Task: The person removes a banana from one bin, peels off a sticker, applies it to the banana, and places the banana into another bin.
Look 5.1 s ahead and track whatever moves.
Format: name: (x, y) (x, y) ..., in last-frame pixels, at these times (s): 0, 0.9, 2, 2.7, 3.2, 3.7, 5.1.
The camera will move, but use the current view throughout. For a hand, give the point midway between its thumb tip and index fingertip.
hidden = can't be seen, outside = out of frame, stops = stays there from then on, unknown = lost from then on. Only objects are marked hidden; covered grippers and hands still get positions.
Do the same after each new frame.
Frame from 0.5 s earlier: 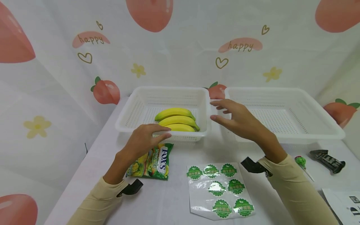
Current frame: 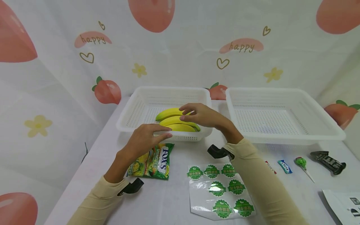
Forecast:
yellow banana: (178, 128) (177, 128) (202, 125) (210, 149) (212, 148) (212, 146) (213, 145)
left hand: (169, 134) (169, 135) (169, 134) (169, 133) (174, 136) (195, 170) (199, 166)
right hand: (178, 115) (178, 128) (214, 130) (220, 152) (221, 150) (220, 149) (200, 174)

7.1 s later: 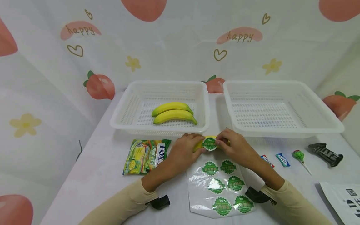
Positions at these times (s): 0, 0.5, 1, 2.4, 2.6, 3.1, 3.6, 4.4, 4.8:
yellow banana: (210, 144) (210, 147) (210, 147) (211, 147) (211, 147) (211, 148) (213, 149) (223, 152) (246, 146)
round green sticker: (210, 144) (211, 145) (211, 145) (211, 146) (211, 147) (210, 148) (211, 149) (224, 150) (251, 144)
left hand: (204, 145) (200, 147) (201, 147) (207, 148) (207, 149) (208, 150) (209, 149) (238, 125) (238, 125)
right hand: (215, 145) (216, 145) (216, 145) (207, 149) (209, 149) (211, 150) (220, 154) (233, 154) (259, 146)

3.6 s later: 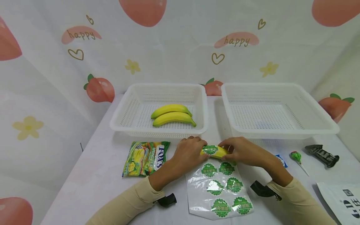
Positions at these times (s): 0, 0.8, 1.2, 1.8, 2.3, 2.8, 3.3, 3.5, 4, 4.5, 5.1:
yellow banana: (212, 151) (222, 153) (243, 146) (266, 104) (262, 109) (258, 123) (256, 126) stops
round green sticker: (210, 150) (223, 151) (248, 145) (274, 104) (265, 108) (259, 121) (258, 124) stops
left hand: (208, 151) (236, 126) (236, 127) (236, 126) (236, 126) (236, 126) (236, 127) (237, 128) (214, 136) (173, 132) (169, 133)
right hand: (218, 155) (231, 155) (257, 147) (282, 110) (275, 112) (270, 125) (268, 127) (267, 127) (266, 125) (265, 124) (244, 110)

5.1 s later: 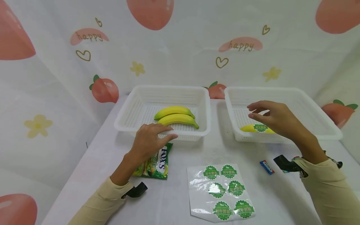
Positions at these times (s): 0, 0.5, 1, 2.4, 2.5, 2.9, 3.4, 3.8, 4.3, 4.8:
yellow banana: (178, 119) (178, 119) (178, 119) (175, 117) (175, 113) (185, 104) (202, 129) (208, 150) (209, 150) (210, 148)
left hand: (173, 134) (173, 134) (172, 133) (172, 134) (172, 134) (172, 134) (172, 133) (173, 132) (175, 132) (199, 168)
right hand: (248, 113) (201, 114) (178, 116) (180, 118) (181, 115) (196, 108) (214, 132) (216, 151) stops

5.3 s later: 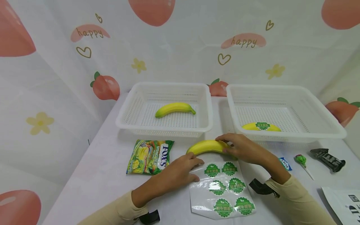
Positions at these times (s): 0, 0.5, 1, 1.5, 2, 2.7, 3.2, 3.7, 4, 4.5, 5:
round green sticker: (212, 170) (211, 169) (211, 167) (208, 165) (210, 159) (207, 159) (212, 146) (212, 146) (212, 147) (212, 148) (211, 150)
left hand: (201, 172) (201, 167) (202, 163) (200, 163) (201, 168) (200, 164) (204, 149) (207, 146) (206, 149) (207, 151) (209, 151)
right hand: (218, 147) (212, 163) (209, 173) (212, 171) (216, 163) (211, 166) (218, 149) (219, 147) (219, 148) (211, 149) (211, 152)

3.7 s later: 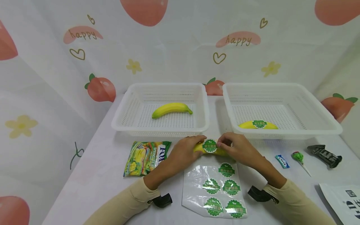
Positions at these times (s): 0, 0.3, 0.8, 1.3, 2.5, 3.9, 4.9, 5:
yellow banana: (210, 148) (210, 148) (210, 149) (209, 149) (210, 152) (218, 155) (248, 147) (256, 141)
round green sticker: (210, 146) (210, 147) (210, 148) (209, 149) (209, 151) hidden (249, 146) (259, 140)
left hand: (204, 146) (204, 149) (204, 151) (206, 151) (206, 152) (235, 133) (237, 127) (238, 127)
right hand: (216, 147) (216, 148) (209, 149) (208, 152) (211, 155) (220, 158) (261, 149) (270, 142)

